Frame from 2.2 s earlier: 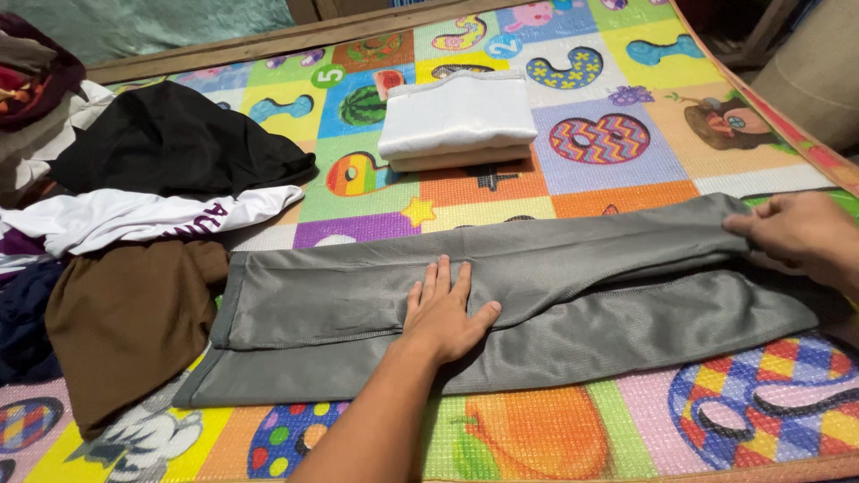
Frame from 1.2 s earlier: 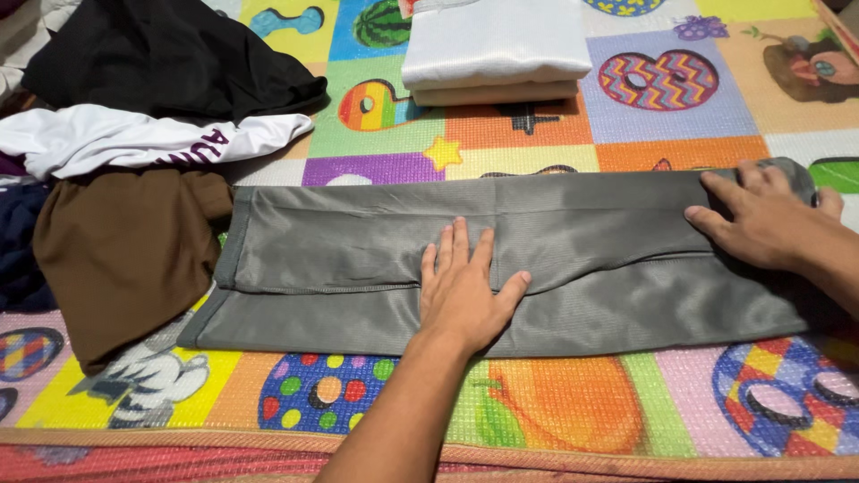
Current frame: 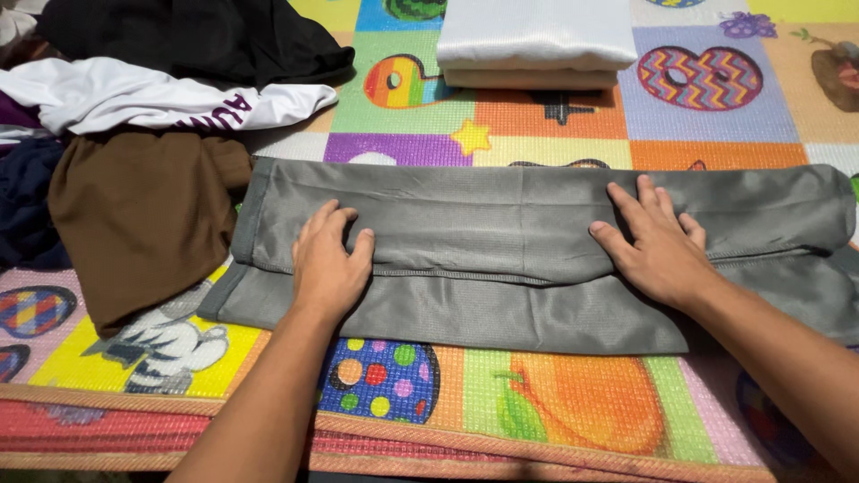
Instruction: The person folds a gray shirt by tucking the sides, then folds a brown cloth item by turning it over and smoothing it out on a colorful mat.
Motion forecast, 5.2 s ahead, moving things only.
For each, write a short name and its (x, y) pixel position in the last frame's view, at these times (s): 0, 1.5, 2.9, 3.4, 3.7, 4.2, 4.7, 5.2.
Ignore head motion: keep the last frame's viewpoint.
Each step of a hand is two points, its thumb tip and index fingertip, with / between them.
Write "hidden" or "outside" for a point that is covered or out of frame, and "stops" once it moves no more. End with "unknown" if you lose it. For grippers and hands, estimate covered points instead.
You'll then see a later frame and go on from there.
left hand: (366, 234)/(351, 214) (323, 215)/(302, 177) (451, 225)/(428, 184) (479, 252)/(470, 250) (539, 238)/(525, 223) (590, 260)/(546, 205) (596, 265)/(547, 208) (402, 254)/(385, 214)
right hand: (597, 229)/(617, 186) (597, 236)/(614, 192) (703, 248)/(695, 216) (716, 267)/(712, 253) (639, 241)/(648, 203) (701, 199)/(718, 165) (649, 220)/(657, 181) (617, 256)/(626, 217)

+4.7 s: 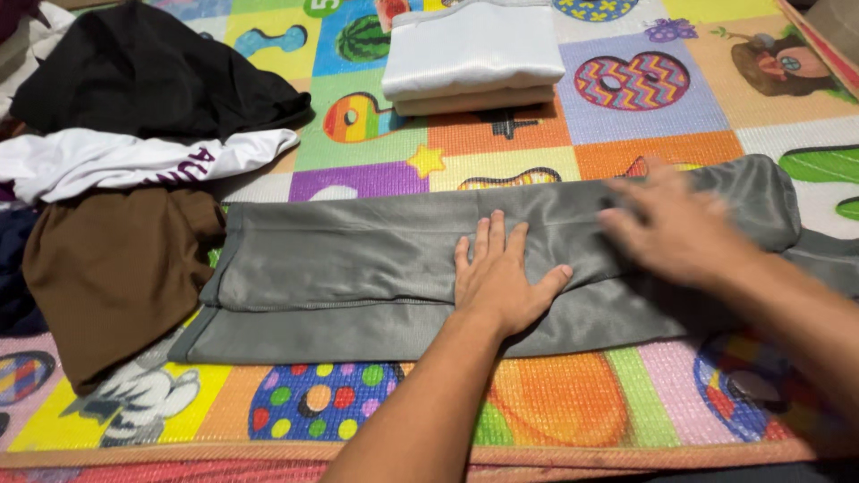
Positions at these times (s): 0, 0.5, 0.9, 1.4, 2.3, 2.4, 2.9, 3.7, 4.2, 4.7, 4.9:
gray shirt: (517, 268) (518, 277) (521, 278) (522, 274) (561, 263) (567, 262) (545, 251) (474, 272) stops
left hand: (567, 272)/(518, 222) (383, 279)/(365, 242) (253, 299)/(217, 284) (259, 271)/(255, 285) (444, 253)/(430, 240) (437, 260)/(411, 253) (422, 252)/(401, 240) (368, 379)/(328, 287) (344, 338)/(324, 294) (323, 348)/(316, 308) (343, 356)/(341, 336)
right hand: (614, 224)/(619, 187) (590, 261)/(596, 223) (586, 261)/(592, 224) (584, 258)/(592, 222) (569, 239)/(573, 229) (629, 226)/(629, 214) (612, 232)/(640, 209) (603, 231)/(625, 188) (525, 265)/(536, 223) stops

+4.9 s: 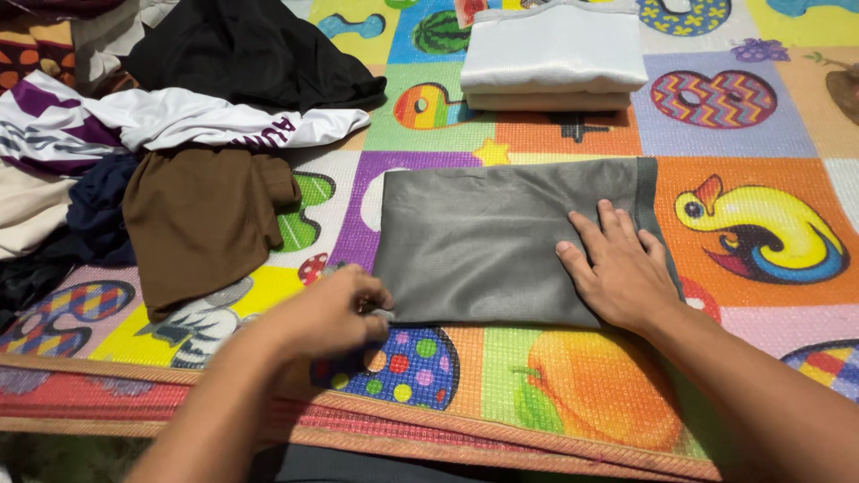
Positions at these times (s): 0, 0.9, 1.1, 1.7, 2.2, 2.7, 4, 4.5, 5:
gray shirt: (517, 244) (521, 234) (521, 235) (518, 244) (514, 229) (524, 137) (522, 212) stops
left hand: (383, 307)/(381, 290) (463, 258)/(413, 208) (463, 258)/(412, 207) (395, 173)/(386, 179) (378, 152)/(378, 144) (366, 189)/(370, 180) (386, 284)/(385, 275) stops
right hand: (564, 248)/(578, 213) (523, 230)/(529, 189) (525, 210)/(532, 175) (611, 183)/(610, 126) (627, 174)/(634, 159) (678, 193)/(686, 170) (627, 227)/(631, 197) (622, 284)/(631, 247) (640, 299)/(647, 282)

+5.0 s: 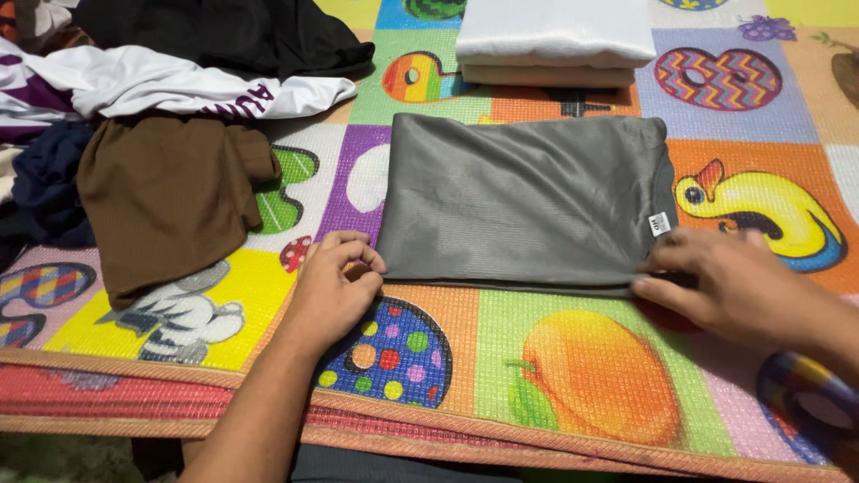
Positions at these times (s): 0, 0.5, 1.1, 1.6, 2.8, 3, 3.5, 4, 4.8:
gray shirt: (523, 204) (529, 209) (533, 205) (532, 206) (531, 210) (532, 210) (539, 211) (544, 199) (533, 215)
left hand: (374, 279)/(376, 272) (375, 280)/(376, 274) (382, 283)/(377, 274) (427, 225)/(415, 202) (429, 132)/(413, 129) (433, 116)/(412, 111) (441, 181)/(418, 145) (405, 233)/(384, 218) (413, 188)/(414, 175)
right hand: (640, 293)/(647, 275) (582, 168)/(595, 129) (580, 253)/(597, 200) (568, 225)/(574, 185) (560, 158)/(582, 121) (560, 159)/(580, 123) (589, 158)/(612, 114) (585, 275)/(596, 224) (499, 287)/(510, 237)

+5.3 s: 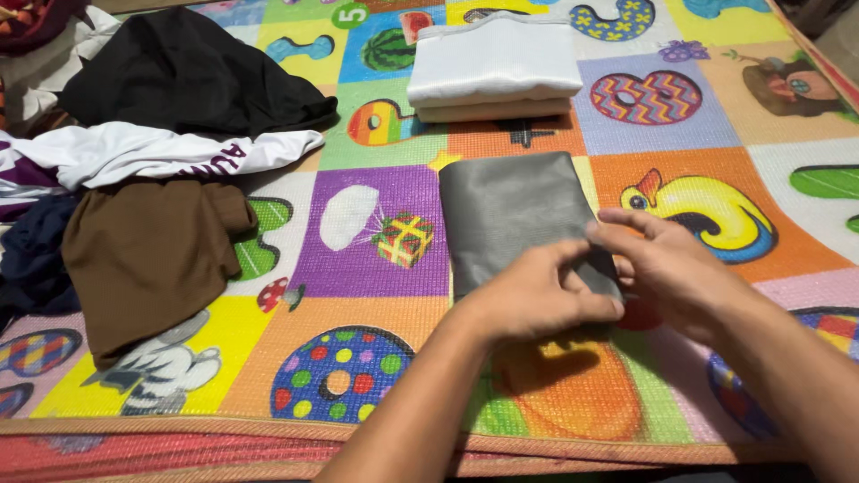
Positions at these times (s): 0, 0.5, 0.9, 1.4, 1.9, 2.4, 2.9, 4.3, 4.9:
gray shirt: (523, 221) (539, 230) (513, 236) (487, 233) (499, 236) (501, 238) (503, 240) (497, 246) (493, 256)
left hand: (609, 305)/(593, 249) (502, 288)/(463, 260) (392, 263)/(374, 253) (396, 230)/(368, 215) (421, 271)/(401, 294) (426, 280)/(417, 289) (423, 283)/(416, 290) (440, 289)/(406, 283) (369, 192)/(388, 216)
right hand: (615, 215)/(600, 222) (607, 271)/(616, 246) (613, 227)/(617, 221) (574, 261)/(586, 271) (597, 267)/(603, 288) (602, 273)/(600, 273) (552, 186)/(555, 196) (591, 268)/(587, 272) (643, 142)/(633, 158)

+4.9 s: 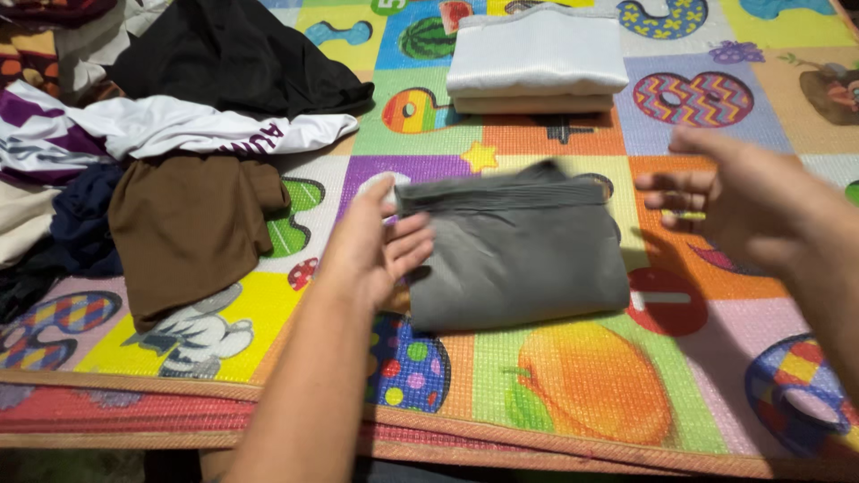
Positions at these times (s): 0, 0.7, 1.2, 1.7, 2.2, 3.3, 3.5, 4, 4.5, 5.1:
gray shirt: (517, 251) (516, 259) (513, 255) (502, 260) (511, 270) (509, 269) (506, 268) stops
left hand: (395, 180)/(412, 205) (427, 248)/(420, 255) (428, 256)/(419, 257) (410, 244)/(404, 249) (421, 252)/(406, 259) (407, 256)/(410, 268) (408, 262)/(406, 259) (409, 241)/(408, 251) (408, 258)/(406, 269) (408, 261)/(409, 268)
right hand: (681, 141)/(668, 159) (593, 243)/(598, 250) (592, 216)/(589, 221) (590, 256)/(596, 262) (603, 252)/(593, 276) (593, 216)/(575, 234) (599, 257)/(606, 261) (602, 245)/(595, 266) (590, 253)/(587, 278) (594, 249)/(580, 271)

